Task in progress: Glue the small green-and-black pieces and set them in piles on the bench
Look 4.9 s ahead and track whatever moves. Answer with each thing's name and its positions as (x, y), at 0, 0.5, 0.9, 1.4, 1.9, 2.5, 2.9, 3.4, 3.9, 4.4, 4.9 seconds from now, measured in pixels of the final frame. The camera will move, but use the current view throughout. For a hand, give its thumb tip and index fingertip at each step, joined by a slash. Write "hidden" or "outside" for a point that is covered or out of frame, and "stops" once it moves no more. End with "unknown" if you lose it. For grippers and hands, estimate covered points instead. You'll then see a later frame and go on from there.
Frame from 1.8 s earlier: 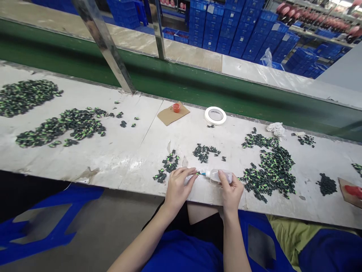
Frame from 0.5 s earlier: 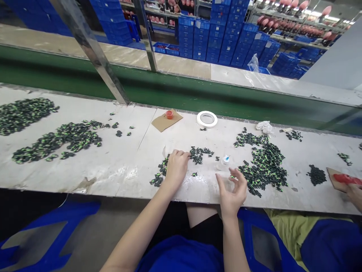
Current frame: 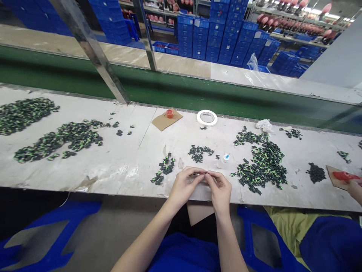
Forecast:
glue bottle with blue nozzle: (225, 161) (225, 161) (225, 161) (225, 161) (225, 161) (225, 161) (225, 161) (226, 165) (233, 176) (217, 179) (217, 178)
small green-and-black piece: (196, 173) (196, 174) (199, 174) (200, 176) (204, 178) (210, 182) hidden hidden hidden hidden hidden
left hand: (202, 175)/(205, 173) (193, 174)/(197, 174) (196, 176)/(199, 174) (198, 178)/(201, 176) (202, 180)/(206, 178) (207, 184)/(207, 170) (166, 162)/(180, 161) (168, 162)/(176, 165) (199, 178)/(199, 178) (194, 178)/(197, 174) (194, 178)/(196, 175)
right hand: (206, 175)/(207, 174) (203, 176)/(205, 176) (203, 175)/(204, 171) (203, 176)/(202, 175) (206, 180)/(207, 176) (212, 185)/(213, 178) (239, 170)/(244, 162) (217, 167)/(224, 163) (234, 173)/(231, 178) (216, 175)/(219, 186) (215, 175)/(219, 188)

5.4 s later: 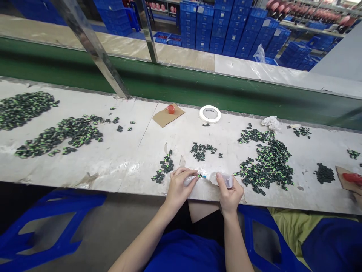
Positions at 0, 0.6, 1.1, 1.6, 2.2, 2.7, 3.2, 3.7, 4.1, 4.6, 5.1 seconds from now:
glue bottle with blue nozzle: (219, 179) (237, 166) (232, 159) stops
small black piece: hidden hidden hidden (199, 162) (202, 170) (200, 175) hidden hidden hidden hidden hidden
left hand: (196, 177)/(198, 174) (196, 174)/(198, 172) (196, 159)/(200, 161) (195, 174)/(197, 172) (191, 173)/(195, 173) (194, 177)/(197, 175) (196, 178)/(199, 175) (198, 181)/(200, 179) (198, 182)/(200, 180) (201, 182)/(200, 176) (202, 182)/(201, 175)
right hand: (218, 174)/(222, 188) (229, 168)/(242, 168) (228, 169)/(243, 166) (200, 165)/(198, 163) (205, 173)/(201, 170) (203, 178)/(197, 176) (204, 180)/(196, 178) (204, 183)/(201, 182) (203, 182)/(201, 183) (205, 183)/(207, 172) (204, 184)/(208, 172)

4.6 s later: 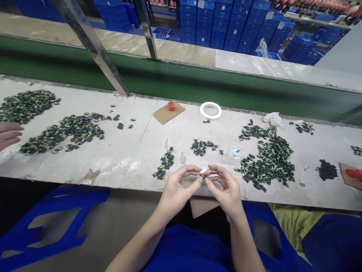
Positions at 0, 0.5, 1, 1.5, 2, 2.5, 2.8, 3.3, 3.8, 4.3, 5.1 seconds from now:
glue bottle with blue nozzle: (232, 156) (232, 156) (232, 156) (232, 156) (232, 156) (232, 156) (230, 157) (222, 173) (232, 173) (223, 174) (222, 174)
small green-and-black piece: (203, 176) (204, 176) (203, 175) (206, 178) (213, 182) hidden hidden hidden hidden hidden hidden
left hand: (202, 178)/(201, 172) (202, 178)/(202, 172) (204, 176)/(202, 174) (204, 179)/(206, 177) (208, 182)/(211, 171) (173, 155)/(175, 156) (177, 153)/(177, 158) (198, 167)/(202, 166) (200, 173)/(202, 171) stops
right hand: (206, 179)/(208, 168) (205, 181)/(209, 168) (207, 180)/(210, 168) (208, 183)/(210, 170) (219, 185)/(219, 174) (236, 163)/(246, 154) (225, 163)/(230, 159) (211, 175)/(220, 171) (235, 170)/(231, 173) (225, 169)/(225, 176) (224, 168)/(226, 181)

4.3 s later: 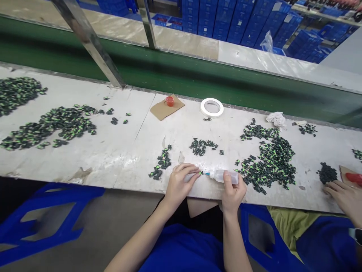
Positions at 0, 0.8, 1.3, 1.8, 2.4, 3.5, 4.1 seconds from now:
glue bottle with blue nozzle: (223, 177) (222, 177) (236, 177) (220, 164) stops
small green-and-black piece: (201, 173) (201, 173) (202, 173) (202, 175) (202, 175) (203, 178) (208, 185)
left hand: (199, 173)/(200, 171) (199, 173)/(200, 171) (199, 174)/(200, 171) (197, 153)/(197, 155) (206, 183)/(205, 187) (202, 177)/(205, 177) (205, 187)/(208, 185)
right hand: (226, 172)/(225, 178) (225, 171)/(226, 184) (238, 174)/(235, 178) (212, 164)/(225, 160) (207, 182)/(204, 177) (207, 179)/(205, 178) (209, 188)/(210, 178)

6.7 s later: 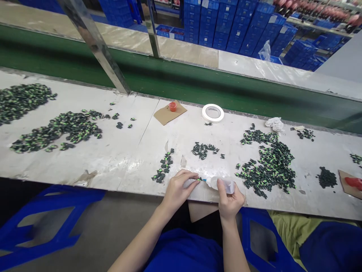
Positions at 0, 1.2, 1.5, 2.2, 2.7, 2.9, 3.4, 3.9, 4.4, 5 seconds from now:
glue bottle with blue nozzle: (221, 184) (233, 173) (230, 165) stops
small green-and-black piece: (200, 178) (199, 180) (199, 180) (200, 179) (201, 178) (202, 180) (206, 181) (207, 184) (208, 186) (225, 183)
left hand: (199, 181)/(200, 177) (196, 173)/(199, 172) (196, 154)/(197, 155) (205, 182)/(210, 185) (196, 178)/(200, 179) (197, 179)/(201, 179) (203, 183)/(205, 181) (205, 186)/(207, 184) (205, 188)/(208, 185) (205, 185)/(203, 172)
right hand: (219, 180)/(221, 190) (229, 175)/(237, 174) (222, 166)/(238, 163) (211, 184)/(209, 181) (206, 181)/(204, 181) (205, 181)/(203, 180) (207, 184)/(206, 182) (208, 187)/(211, 177) (210, 189)/(212, 173) (229, 185)/(236, 172)

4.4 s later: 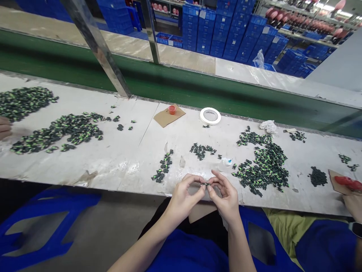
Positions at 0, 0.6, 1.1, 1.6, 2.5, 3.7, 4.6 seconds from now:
glue bottle with blue nozzle: (226, 164) (226, 164) (226, 164) (228, 180) (218, 176) (234, 167) (233, 167)
small green-and-black piece: (206, 184) (222, 182) hidden hidden hidden hidden hidden
left hand: (203, 186)/(206, 183) (203, 183)/(201, 171) (172, 150)/(174, 153) (198, 174)/(201, 173) (196, 175)/(198, 171) (197, 172)/(198, 168) (204, 175)/(208, 170)
right hand: (208, 187)/(210, 172) (226, 183)/(232, 171) (218, 168)/(227, 162) (223, 182)/(226, 178) (217, 171)/(217, 177) (228, 169)/(238, 170) (205, 176)/(203, 174)

